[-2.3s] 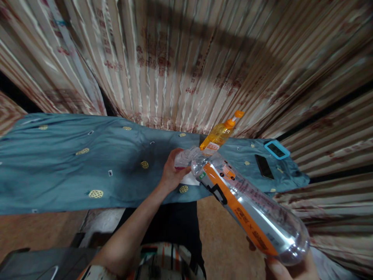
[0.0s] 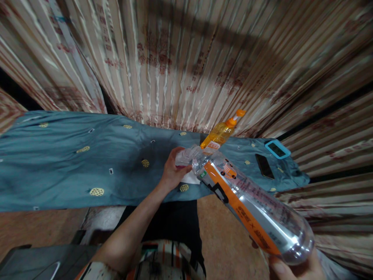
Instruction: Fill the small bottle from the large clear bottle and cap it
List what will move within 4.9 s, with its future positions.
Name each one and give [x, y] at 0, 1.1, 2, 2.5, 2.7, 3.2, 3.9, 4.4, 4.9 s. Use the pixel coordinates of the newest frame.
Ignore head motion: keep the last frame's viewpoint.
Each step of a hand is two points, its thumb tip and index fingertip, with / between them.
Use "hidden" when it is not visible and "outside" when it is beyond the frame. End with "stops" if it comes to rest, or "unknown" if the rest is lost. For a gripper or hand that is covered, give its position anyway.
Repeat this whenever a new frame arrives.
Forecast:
right hand: [263, 248]/[282, 220] [260, 246]/[281, 220] [263, 248]/[282, 221] [262, 247]/[282, 219] [266, 246]/[281, 219] [266, 245]/[284, 219] [266, 245]/[286, 217] [270, 243]/[287, 219] [270, 244]/[286, 219]

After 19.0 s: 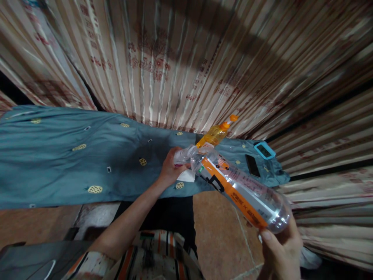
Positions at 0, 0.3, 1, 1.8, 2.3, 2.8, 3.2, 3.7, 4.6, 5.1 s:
large clear bottle with orange label: [241, 191] [241, 191] [241, 192] [244, 191] [245, 190] [246, 189] [246, 187] stops
right hand: [255, 219]/[270, 199] [254, 221]/[271, 200] [256, 221]/[269, 199] [258, 220]/[271, 197] [260, 220]/[272, 198] [262, 217]/[270, 195] [262, 214]/[269, 192] unknown

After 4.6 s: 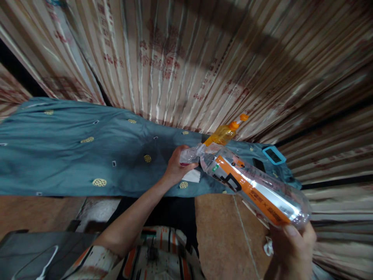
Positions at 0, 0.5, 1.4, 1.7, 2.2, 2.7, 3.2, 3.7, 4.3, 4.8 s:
right hand: [276, 215]/[281, 197] [278, 216]/[280, 197] [283, 217]/[285, 198] [282, 217]/[287, 198] [285, 217]/[289, 197] stops

